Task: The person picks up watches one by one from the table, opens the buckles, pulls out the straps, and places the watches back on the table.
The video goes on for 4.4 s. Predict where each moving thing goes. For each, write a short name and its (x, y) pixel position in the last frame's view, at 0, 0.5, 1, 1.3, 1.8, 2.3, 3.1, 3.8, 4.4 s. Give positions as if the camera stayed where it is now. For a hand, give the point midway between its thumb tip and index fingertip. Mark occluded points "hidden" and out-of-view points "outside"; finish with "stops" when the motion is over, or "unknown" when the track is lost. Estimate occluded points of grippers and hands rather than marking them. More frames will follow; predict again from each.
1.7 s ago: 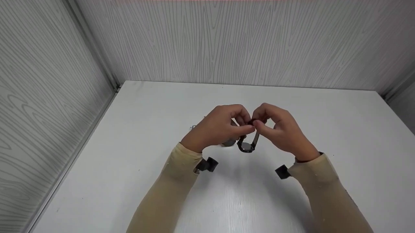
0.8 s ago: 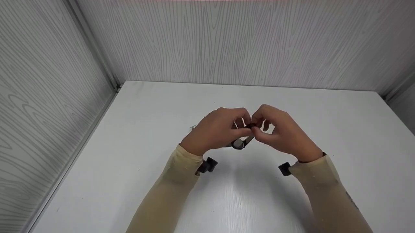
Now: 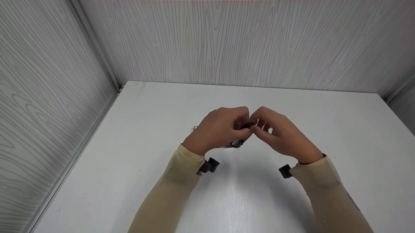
right hand: (248, 125) (247, 122) (247, 121) (249, 119) (251, 116) (250, 122) stops

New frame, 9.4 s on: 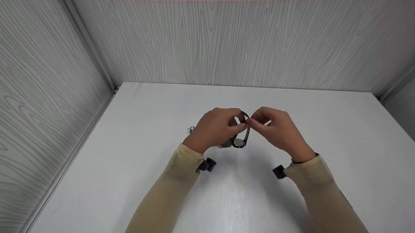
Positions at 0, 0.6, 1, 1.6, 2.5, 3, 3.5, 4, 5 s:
black wristwatch with dark strap: (241, 137) (239, 138) (238, 138) (236, 139) (236, 140) (235, 140) (242, 122) (236, 139) (243, 134)

